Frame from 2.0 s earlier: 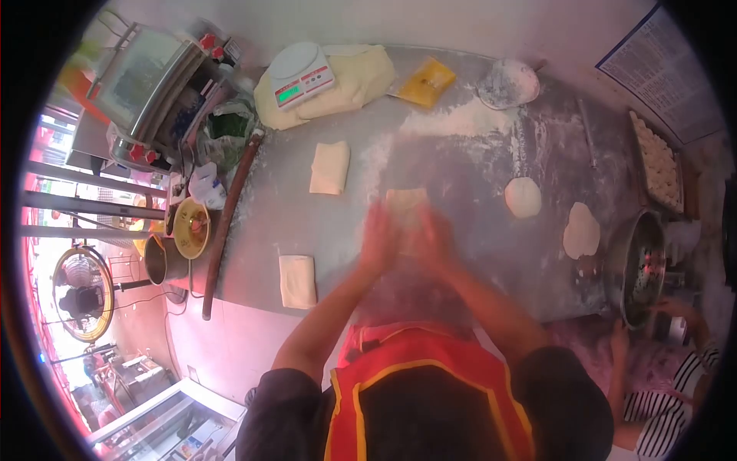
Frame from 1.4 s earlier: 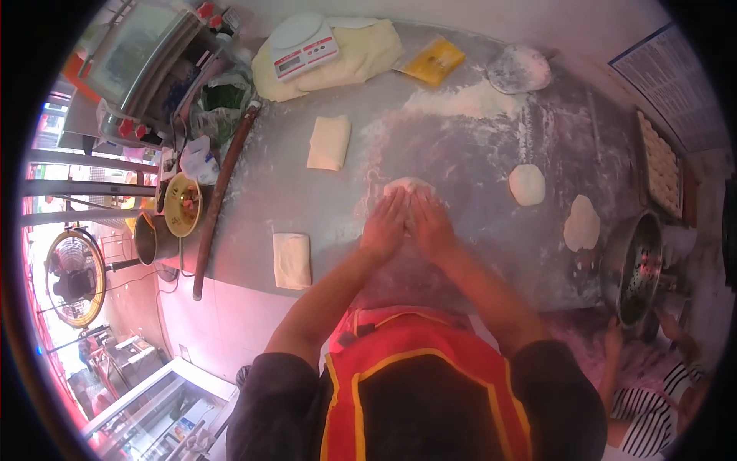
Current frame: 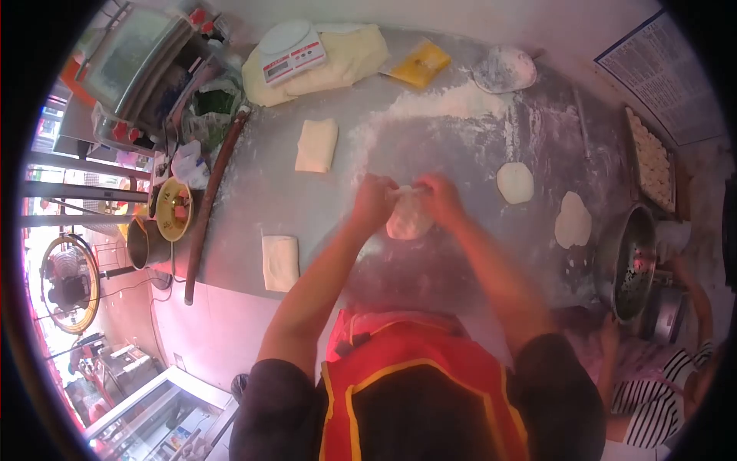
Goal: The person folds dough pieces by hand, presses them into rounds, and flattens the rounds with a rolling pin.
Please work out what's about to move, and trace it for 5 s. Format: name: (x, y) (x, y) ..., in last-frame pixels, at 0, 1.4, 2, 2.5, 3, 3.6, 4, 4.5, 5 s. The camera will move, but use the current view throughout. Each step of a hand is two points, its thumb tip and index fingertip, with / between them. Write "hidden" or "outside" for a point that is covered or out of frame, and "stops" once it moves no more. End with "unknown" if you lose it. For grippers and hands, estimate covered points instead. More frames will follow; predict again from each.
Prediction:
pale dough piece: (409, 213) (404, 204) (399, 200) (396, 206) (397, 207) (449, 235) (507, 242) stops
pale dough piece: (317, 146) (317, 146) (317, 146) (317, 146) (317, 146) (317, 144) (322, 143) (405, 161) (360, 131)
left hand: (394, 196)/(393, 185) (422, 205)/(416, 179) (422, 204)/(414, 174) (365, 200)/(355, 186) (366, 220)/(365, 216) (304, 159)/(292, 158) (324, 140)/(308, 135) (392, 157)/(385, 137) (359, 141)/(345, 121)
right hand: (418, 197)/(418, 182) (455, 204)/(440, 206) (439, 164)/(426, 175) (402, 187)/(407, 166) (392, 194)/(394, 169) (439, 244)/(439, 226) (428, 201)/(440, 174) (418, 154)/(417, 151) (373, 145)/(375, 125)

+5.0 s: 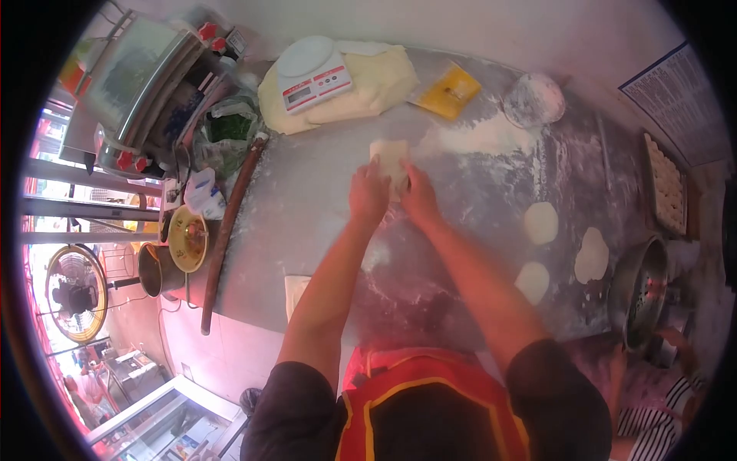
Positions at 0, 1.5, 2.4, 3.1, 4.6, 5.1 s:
pale dough piece: (389, 168) (406, 251) (424, 247) (426, 257) (412, 237) (418, 255)
left hand: (388, 180)/(373, 156) (397, 248)/(393, 230) (410, 223)/(402, 216) (411, 265)/(416, 247) (432, 233)/(417, 203) (392, 260)/(382, 244)
right hand: (403, 184)/(405, 162) (415, 245)/(416, 225) (429, 224)/(439, 214) (434, 268)/(436, 250) (423, 200)/(421, 200) (430, 246)/(435, 231)

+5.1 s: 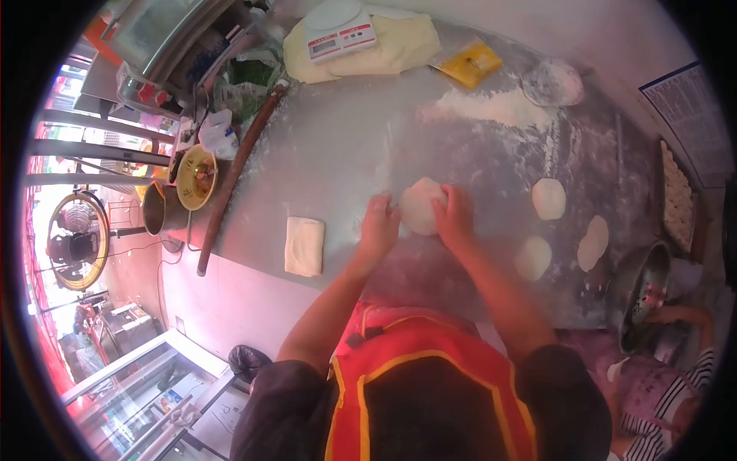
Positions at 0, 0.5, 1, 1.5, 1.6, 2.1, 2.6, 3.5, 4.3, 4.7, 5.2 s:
pale dough piece: (424, 206) (420, 212) (502, 215) (509, 213) stops
pale dough piece: (304, 245) (304, 245) (304, 246) (329, 225) (362, 206) hidden hidden hidden (403, 209) (402, 206) (383, 216)
left hand: (397, 211)/(389, 194) (413, 199)/(406, 194) (301, 247)/(289, 243) (330, 225)/(325, 208) (360, 202)/(352, 185) (385, 184)/(377, 159) (390, 193)/(382, 174) (367, 214)/(366, 212) (393, 199)/(391, 182) (402, 229)/(402, 206) (380, 211)/(369, 198)
right hand: (436, 201)/(443, 186) (416, 198)/(425, 179) (480, 160)/(495, 139) (405, 217)/(403, 194) (419, 197)/(421, 175) (398, 171)/(399, 151) (386, 193)/(391, 172) (361, 202)/(358, 188) (415, 192)/(411, 182) (410, 222)/(406, 203) (421, 206)/(424, 195)

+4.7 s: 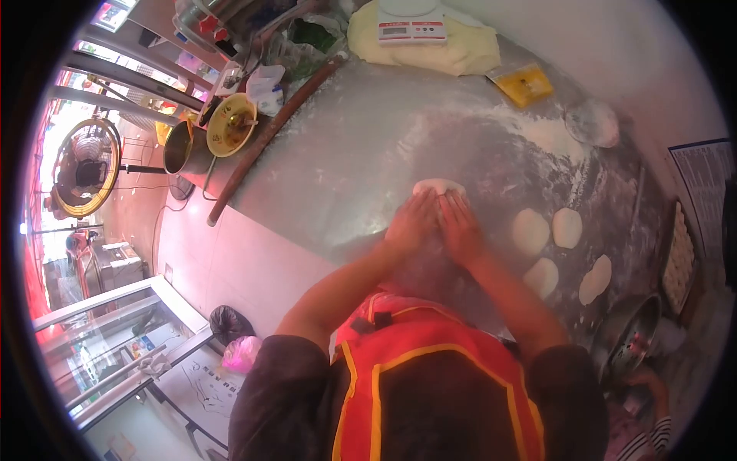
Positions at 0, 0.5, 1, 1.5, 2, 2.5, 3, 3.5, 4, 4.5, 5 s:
pale dough piece: (530, 232) (530, 232) (530, 232) (530, 232) (530, 232) (530, 232) (530, 232) (530, 232) (530, 232) (542, 226) (570, 221)
pale dough piece: (438, 201) (415, 206) (354, 176) (406, 170) hidden hidden hidden (430, 204) (429, 208) (439, 222) (409, 184)
left hand: (431, 222)/(437, 200) (413, 201)/(404, 186) (351, 171)/(349, 168) (419, 195)/(414, 169) (420, 170)/(405, 144) (407, 162)/(397, 147) (392, 163)/(390, 160) (398, 197)/(394, 189) (421, 194)/(416, 184) (457, 240)/(463, 210) (423, 192)/(426, 163)
right hand: (443, 217)/(443, 198) (454, 205)/(458, 196) (426, 215)/(423, 189) (453, 176)/(447, 168) (442, 145)/(430, 160) (414, 142)/(418, 132) (390, 162)/(391, 146) (432, 191)/(434, 171) (436, 190)/(438, 173) (530, 220)/(543, 204) (451, 189)/(465, 162)

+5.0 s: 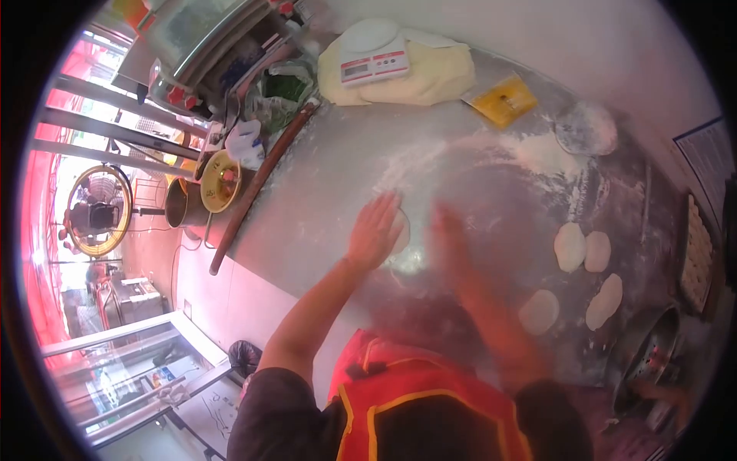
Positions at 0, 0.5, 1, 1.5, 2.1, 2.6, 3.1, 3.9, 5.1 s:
pale dough piece: (388, 229) (383, 229) (459, 182) (386, 213) (386, 213) (386, 213) (386, 213) (386, 213) (359, 230)
long wooden rolling pin: (256, 184) (256, 184) (267, 186) (345, 257) (391, 174) (387, 189) (371, 225) (381, 213) (347, 266)
left hand: (401, 237)/(400, 208) (367, 223)/(364, 197) (236, 232)/(230, 228) (290, 267)/(288, 251) (353, 140)/(344, 117) (347, 172)/(336, 150) (317, 234)/(319, 227) (342, 183)/(335, 155) (302, 274)/(304, 263)
right hand: (425, 234)/(437, 203) (373, 228)/(383, 199) (440, 163)/(451, 149) (420, 265)/(418, 235) (464, 151)/(479, 134) (453, 198)/(471, 181) (397, 192)/(401, 180) (450, 193)/(465, 170) (342, 209)/(347, 199)

